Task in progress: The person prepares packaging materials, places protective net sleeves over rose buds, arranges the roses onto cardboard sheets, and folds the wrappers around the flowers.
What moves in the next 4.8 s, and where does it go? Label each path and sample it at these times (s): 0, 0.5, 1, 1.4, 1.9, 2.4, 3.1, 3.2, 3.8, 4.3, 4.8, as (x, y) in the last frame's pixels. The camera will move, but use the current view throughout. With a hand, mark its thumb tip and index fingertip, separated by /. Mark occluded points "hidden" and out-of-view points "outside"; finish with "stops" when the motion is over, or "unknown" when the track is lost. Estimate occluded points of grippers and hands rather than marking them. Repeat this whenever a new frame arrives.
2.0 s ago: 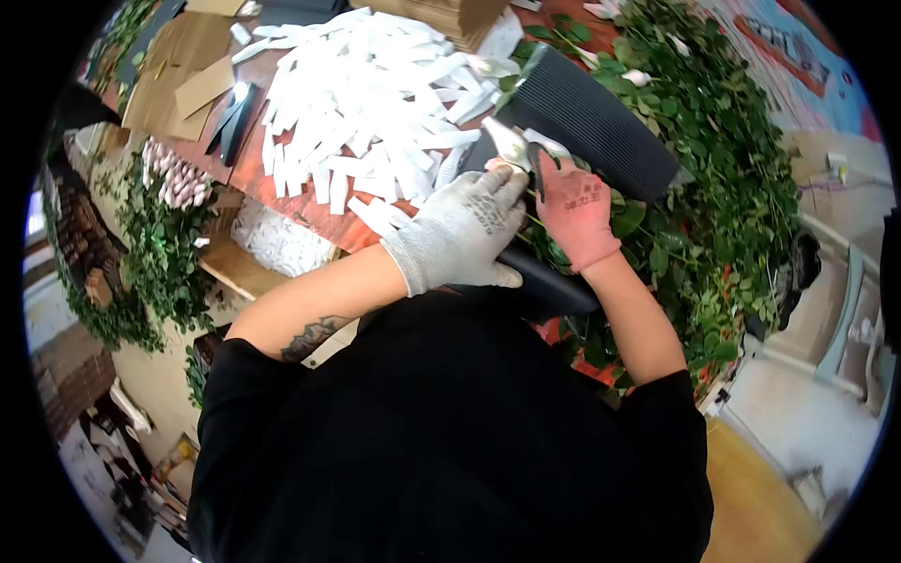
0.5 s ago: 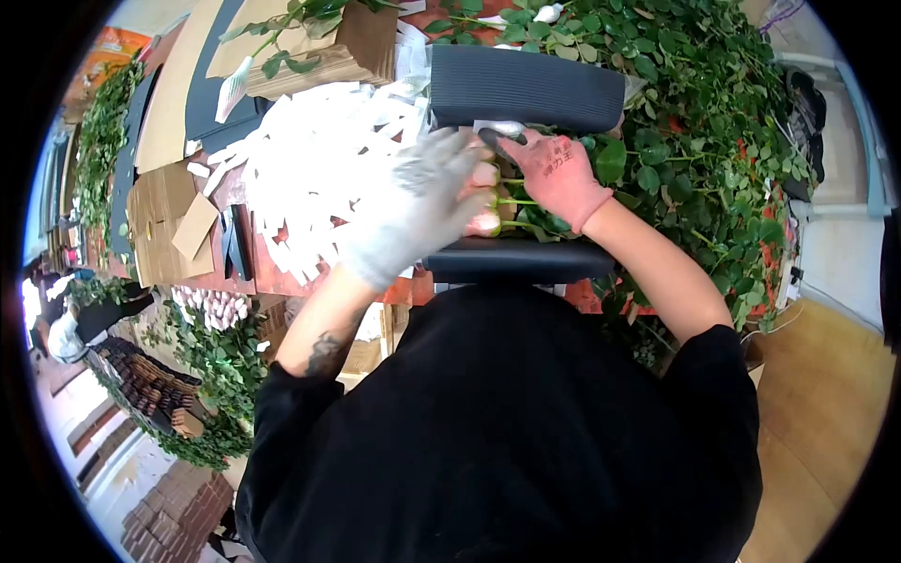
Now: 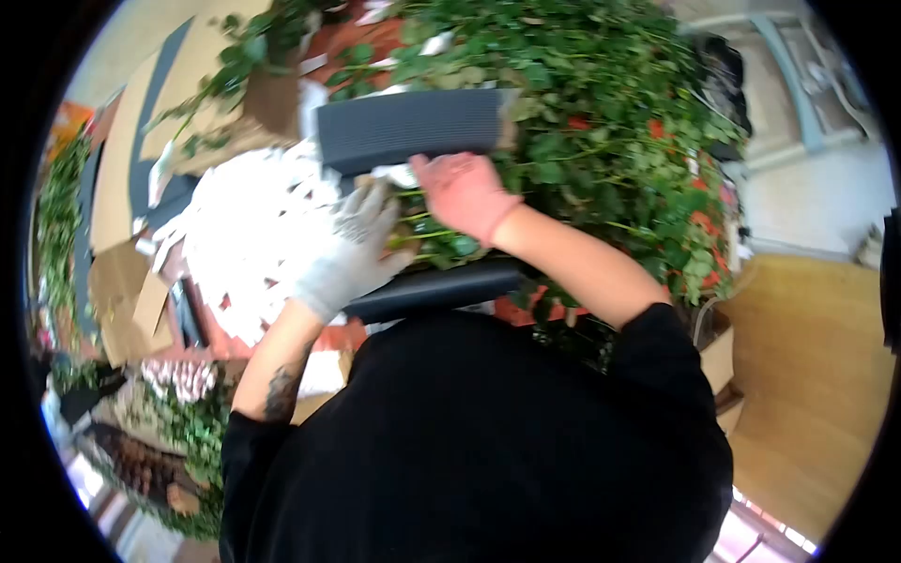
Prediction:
pink rose with leafy stem: (420, 175) (690, 88) (843, 129) (402, 164) (396, 169) (397, 169) (385, 172) (385, 173) (409, 166) (854, 284) (758, 401)
white net sleeve: (396, 175) (714, 34) (486, 108) (373, 179) (366, 175) (370, 175) hidden hidden hidden hidden hidden
left hand: (407, 249)/(391, 201) (407, 252)/(397, 200) (407, 250)/(397, 208) (408, 257)/(388, 213) (375, 220)/(369, 195) (354, 179)/(354, 190) (362, 203)/(379, 182) (366, 209)/(377, 185) (392, 243)/(390, 212) (397, 249)/(397, 212) (397, 258)/(393, 210)
right hand: (433, 188)/(427, 174) (736, 82)/(735, 64) unknown

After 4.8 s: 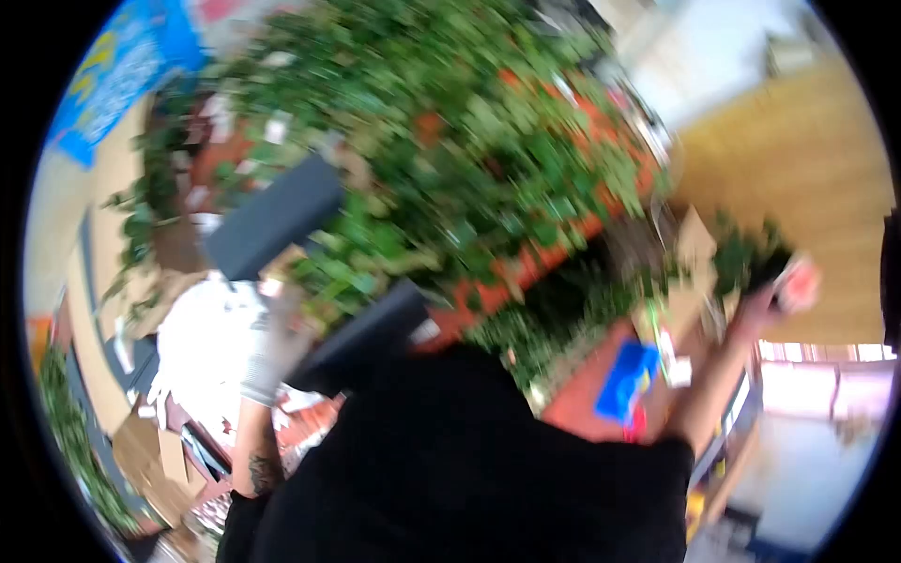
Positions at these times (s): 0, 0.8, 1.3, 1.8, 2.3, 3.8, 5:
leafy rose stem: hidden hidden (257, 68) outside (770, 143) hidden hidden
leafy rose stem: hidden hidden hidden hidden hidden outside (699, 36)
right hand: (772, 273)/(794, 269) (316, 85)/(302, 83) (292, 46)/(281, 42) outside unknown

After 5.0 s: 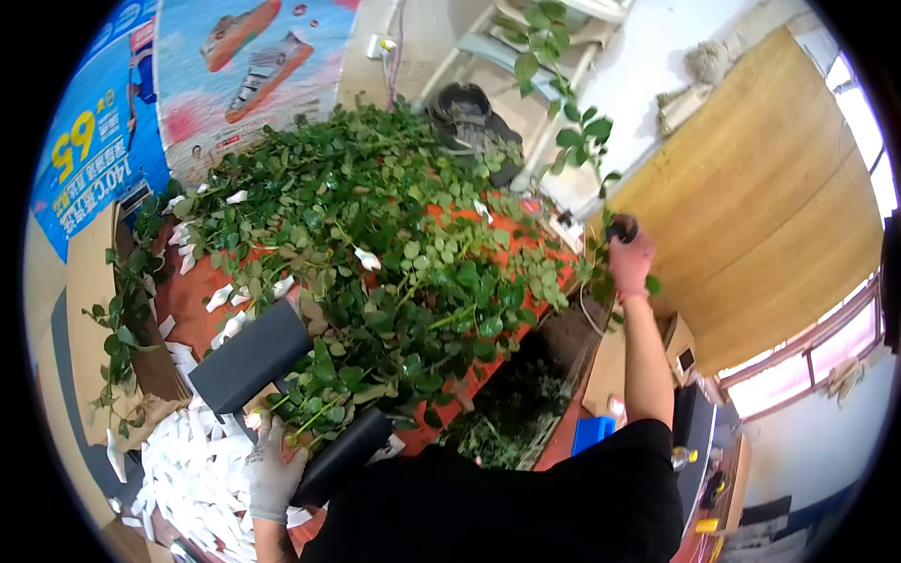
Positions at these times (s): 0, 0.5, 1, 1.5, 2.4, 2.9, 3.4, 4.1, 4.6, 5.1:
leafy rose stem: (588, 148) (556, 357) hidden hidden hidden hidden hidden hidden hidden hidden
rose with netted bud: (370, 260) (370, 260) (370, 260) (332, 121) (242, 93) (234, 265) hidden hidden hidden hidden
rose with netted bud: hidden hidden (226, 196) (226, 196) (226, 196) (226, 196) (243, 168) hidden hidden hidden
rose with netted bud: hidden hidden hidden hidden hidden hidden hidden (235, 178) (251, 191) (259, 180)
right hand: (614, 232)/(615, 220) (537, 395)/(545, 390) (372, 232)/(356, 231) (335, 125)/(333, 116) (267, 92)/(265, 78) (259, 225)/(252, 225) (294, 139)/(287, 134) (255, 210)/(247, 181) (261, 183)/(259, 182) (270, 173)/(263, 162)

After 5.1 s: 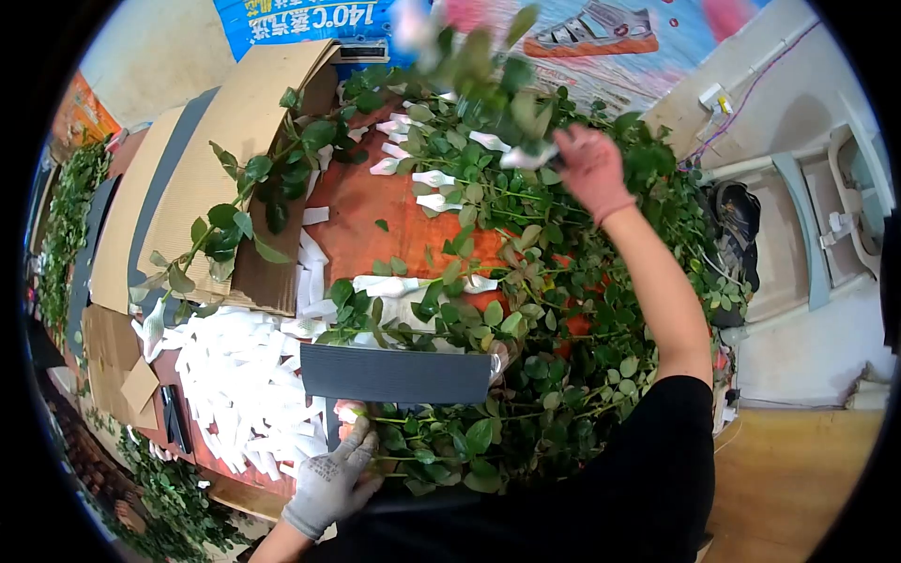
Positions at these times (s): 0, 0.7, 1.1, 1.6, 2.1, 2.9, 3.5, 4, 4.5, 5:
rose with netted bud: (538, 156) (602, 239) stops
pink rose with leafy stem: (510, 149) (517, 151) (525, 148) (851, 192) hidden (862, 225) hidden (387, 408) (372, 404) (378, 391)
white net sleeve: (489, 141) (490, 142) (498, 143) hidden hidden hidden (711, 436) (351, 405) (341, 405) (350, 388)
left hand: (378, 482)/(370, 438) (381, 479)/(373, 436) (381, 481)/(372, 435) (382, 490)/(369, 444) (378, 488)/(369, 446) (370, 484)/(368, 452) (368, 470)/(363, 438) (374, 484)/(361, 445) (371, 478)/(365, 438) (342, 458)/(343, 427)
right hand: (559, 162)/(558, 142) (526, 143)/(529, 138) (537, 144)/(536, 141) unknown

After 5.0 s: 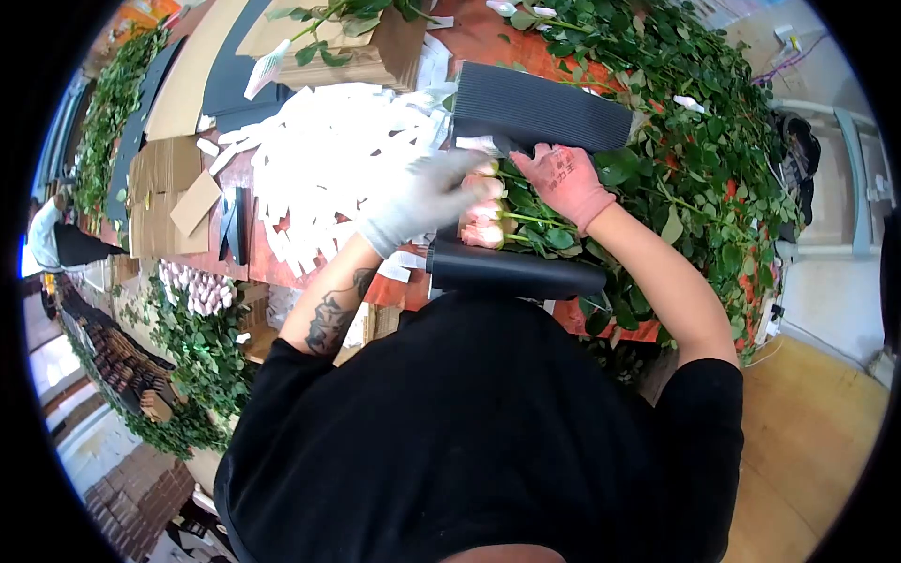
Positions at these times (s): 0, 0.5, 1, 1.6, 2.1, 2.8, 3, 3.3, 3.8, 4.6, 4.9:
white net sleeve: (479, 145) (486, 146) (385, 121) hidden hidden hidden hidden hidden hidden hidden hidden
left hand: (480, 186)/(479, 163) (470, 136)/(460, 151) (397, 137)/(396, 148) (500, 282)/(498, 237) (487, 280)/(480, 249) (501, 269)/(490, 238) (503, 269)/(490, 240) (507, 265)/(489, 227) (516, 250)/(488, 210) (512, 231)/(496, 185) (503, 226)/(495, 181)
right hand: (536, 169)/(513, 155) (540, 168)/(514, 147) (550, 163)/(523, 139) (519, 208)/(509, 182) (520, 224)/(508, 201) (514, 209)/(511, 177) (517, 208)/(510, 178) (525, 209)/(511, 178) (517, 183)/(510, 158) (527, 178)/(521, 150) (531, 166)/(512, 148)

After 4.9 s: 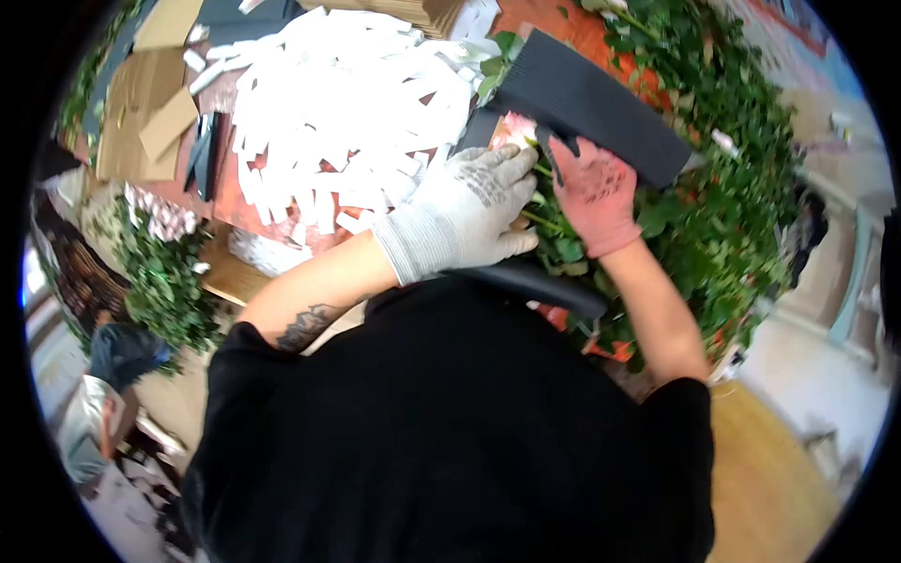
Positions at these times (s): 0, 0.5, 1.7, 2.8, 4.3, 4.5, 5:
pink rose with leafy stem: (539, 138) (561, 147) hidden hidden hidden hidden hidden
black corrugated wrapper: (556, 176) (556, 176) (546, 187) (547, 193) (540, 184) (548, 180) (548, 189)
black stapler: (204, 155) (204, 155) (204, 155) (203, 171) (438, 48) (270, 105) (198, 169)
left hand: (519, 232)/(523, 177) (456, 203)/(487, 135) (467, 138)/(461, 112) (193, 179)/(193, 149) (449, 51)/(440, 26) (299, 90)/(267, 46) (191, 139)/(174, 103)
right hand: (563, 168)/(550, 141) (578, 216)/(595, 179) (633, 228)/(641, 200) (548, 219)/(533, 165) (531, 220)/(520, 162) (540, 222)/(531, 166) (549, 225)/(537, 169)

